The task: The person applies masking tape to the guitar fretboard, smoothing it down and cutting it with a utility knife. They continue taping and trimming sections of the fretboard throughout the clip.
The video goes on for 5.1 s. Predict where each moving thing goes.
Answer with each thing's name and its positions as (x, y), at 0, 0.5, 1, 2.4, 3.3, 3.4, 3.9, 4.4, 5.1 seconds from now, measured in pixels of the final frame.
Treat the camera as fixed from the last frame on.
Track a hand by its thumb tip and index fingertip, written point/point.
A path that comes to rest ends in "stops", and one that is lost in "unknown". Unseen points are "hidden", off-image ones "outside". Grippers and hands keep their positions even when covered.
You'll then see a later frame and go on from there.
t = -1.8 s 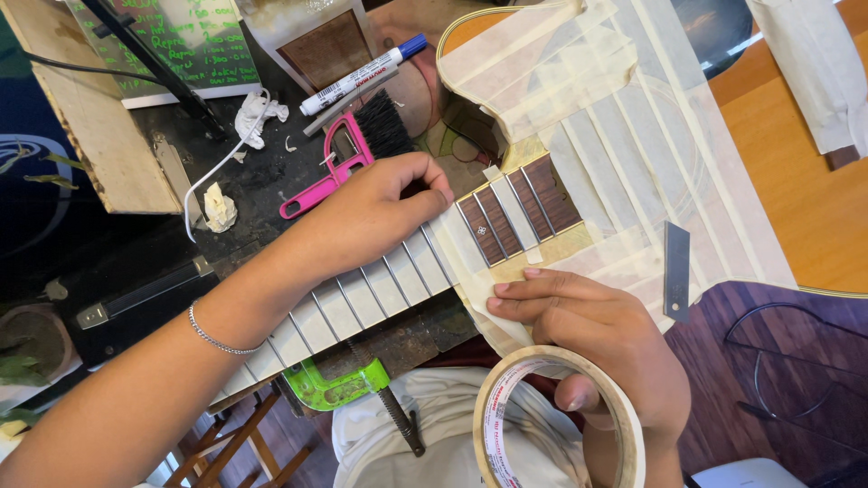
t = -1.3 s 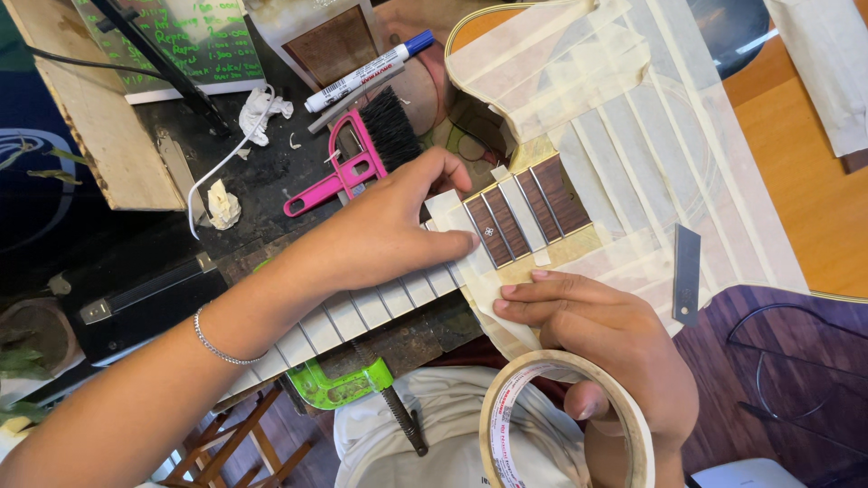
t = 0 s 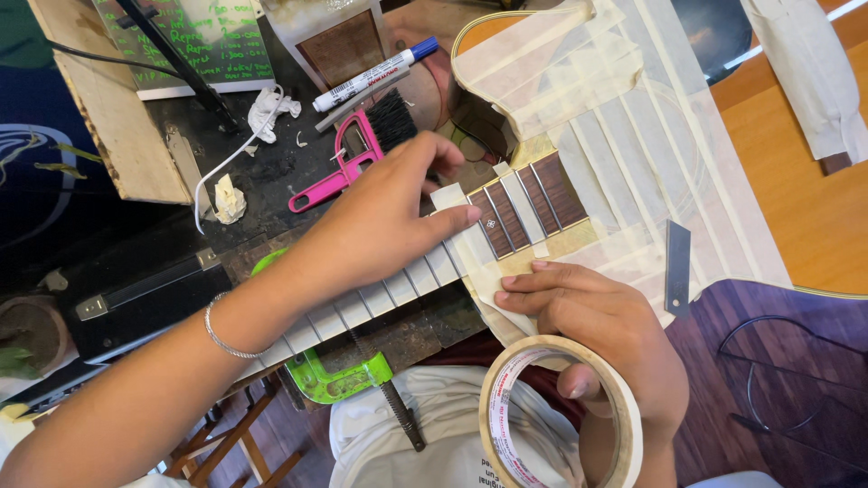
masking tape roll: (560, 419) (567, 442) (572, 449) (578, 422) (576, 417) (576, 415) (577, 416) (579, 415) (585, 416)
utility knife blade: (677, 268) (677, 268) (677, 268) (571, 287) (484, 286) (476, 288) (487, 284) stops
wide masking tape strip: (475, 252) (460, 223) (478, 251) (475, 249) (469, 239) stops
left hand: (477, 216)/(462, 176) (484, 321)/(500, 279) (540, 388)/(536, 338) (526, 370)/(535, 347) (530, 367)/(535, 342) stops
right hand: (584, 390)/(510, 322) (576, 421)/(538, 353) (568, 433)/(563, 358) (611, 284)/(604, 271) (540, 284)/(502, 267) (517, 291)/(488, 274) (544, 284)/(511, 267) (552, 279)/(519, 265) (554, 280)/(511, 270)

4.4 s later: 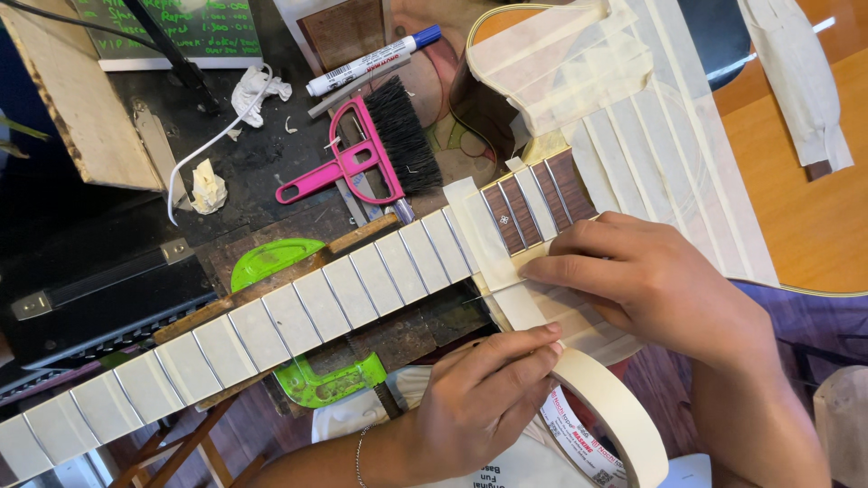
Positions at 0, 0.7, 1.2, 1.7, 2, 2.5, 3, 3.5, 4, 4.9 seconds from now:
masking tape roll: (602, 422) (607, 422) (611, 438) (536, 430) (514, 419) (488, 406) (472, 401) (458, 397) (425, 338) (425, 335)
utility knife blade: (505, 287) (499, 290) (516, 294) (642, 263) stops
left hand: (550, 375)/(558, 352) (552, 374)/(558, 350) (575, 403)/(586, 380) (515, 421)/(536, 418) (500, 416)/(514, 413) (477, 422)/(493, 411) (467, 404)/(478, 401) (434, 364)/(443, 341) (401, 369)/(399, 345) (475, 191)/(468, 201)
right hand: (564, 282)/(531, 268) (563, 283)/(523, 273) (570, 288)/(540, 277) (670, 287)/(672, 263) (675, 324)/(683, 285) (491, 470)/(487, 438) (476, 478)/(485, 454) (479, 447)/(453, 425) (456, 360)/(462, 324) (530, 326)/(523, 306)

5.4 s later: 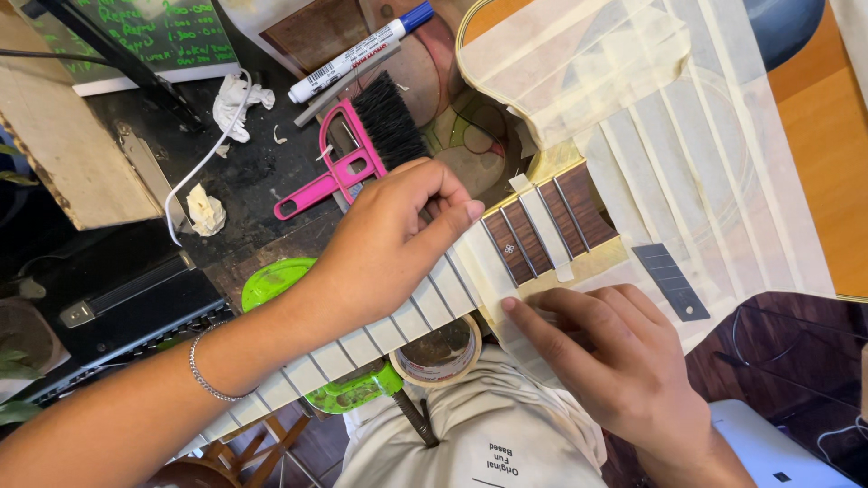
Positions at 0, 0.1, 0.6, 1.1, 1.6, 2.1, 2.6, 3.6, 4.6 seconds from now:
left hand: (476, 204)/(457, 222) (477, 205)/(457, 222) (472, 233)/(469, 219) (504, 292)/(477, 207) (503, 290)/(476, 206) (463, 206)/(466, 217) (460, 205)/(459, 215) (460, 205)/(460, 221) (466, 204)/(467, 218)
right hand: (543, 318)/(513, 300) (539, 322)/(510, 300) (536, 328)/(535, 302) (554, 334)/(547, 310) (565, 333)/(553, 310) (564, 312)/(577, 337) (499, 285)/(572, 316) (483, 237)/(556, 263) (478, 232)/(552, 259)

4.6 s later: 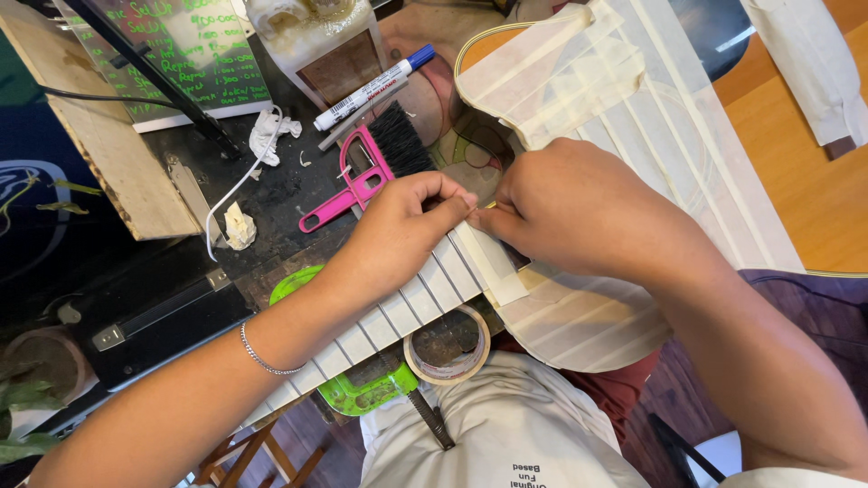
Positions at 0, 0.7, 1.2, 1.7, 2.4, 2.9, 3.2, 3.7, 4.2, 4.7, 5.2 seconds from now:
utility knife blade: (654, 249) (654, 249) (654, 249) (638, 254) (670, 273) (557, 260) (491, 219) (486, 214) stops
wide masking tape strip: (490, 259) (485, 253) (485, 249) (480, 239) (487, 249) (483, 243) (475, 242) stops
left hand: (472, 198)/(473, 211) (471, 229)/(475, 207) (465, 212)/(475, 207) (492, 261)/(478, 201) (467, 199)/(457, 209) (473, 194)/(457, 214) stops
right hand: (483, 219)/(549, 238) (627, 313)/(640, 326) (698, 292)/(699, 292) (644, 272)/(664, 259) (669, 293)/(710, 281) (572, 300)/(582, 256) (516, 263)/(511, 222) (515, 259)/(505, 217) (515, 259)/(499, 219) (518, 253)/(503, 215) (519, 253)/(501, 216)

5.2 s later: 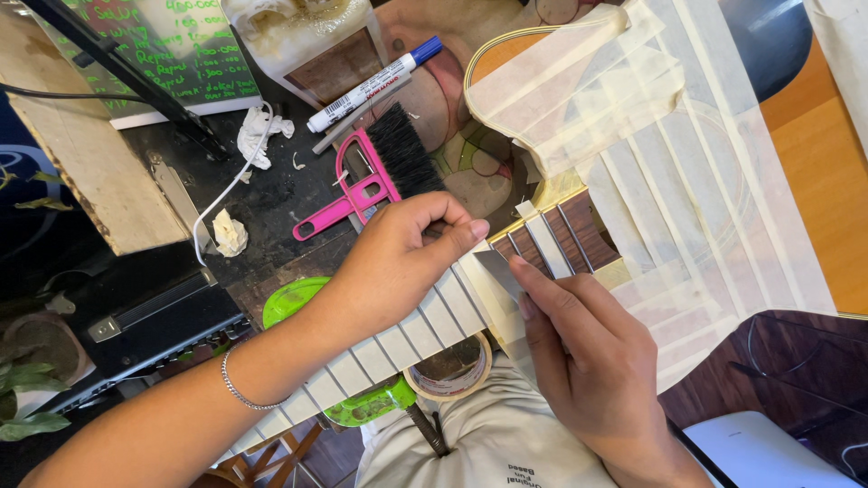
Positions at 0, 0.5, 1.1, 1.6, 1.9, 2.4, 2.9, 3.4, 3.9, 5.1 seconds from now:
utility knife blade: (503, 275) (502, 280) (519, 313) (529, 339) (531, 341) (557, 348) (542, 352) (550, 337) (548, 335) (669, 326)
narrow masking tape strip: hidden hidden hidden hidden hidden hidden hidden (484, 298) (458, 236) (499, 325)
left hand: (484, 225)/(468, 247) (484, 225)/(468, 246) (482, 226)/(465, 248) (482, 224)/(466, 246) (482, 224)/(466, 246) (483, 234)/(464, 230) (513, 350)/(501, 331) (501, 290)/(487, 292) (441, 205)/(437, 211) (505, 315)/(516, 300)
right hand: (537, 304)/(518, 263) (539, 315)/(515, 270) (558, 347)/(535, 308) (564, 373)/(547, 334) (566, 378)/(546, 335) (590, 379)/(568, 338) (582, 381)/(553, 340) (586, 364)/(565, 324) (584, 362)/(562, 321) (687, 335)/(708, 306)

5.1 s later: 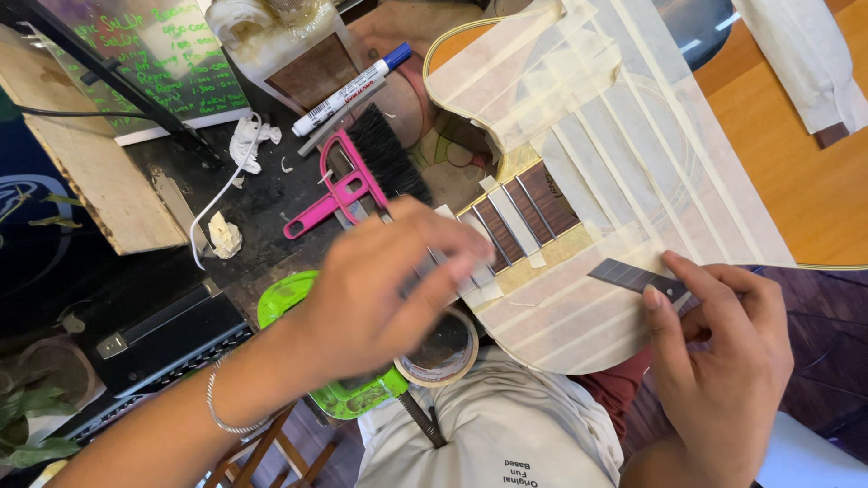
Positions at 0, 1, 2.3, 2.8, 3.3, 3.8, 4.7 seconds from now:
narrow masking tape strip: (458, 264) (550, 330) (471, 247) stops
left hand: (461, 252)/(474, 243) (492, 448)/(542, 384) (450, 206)/(437, 223) stops
right hand: (656, 289)/(672, 259) (652, 331)/(656, 314) (509, 301)/(497, 280) stops

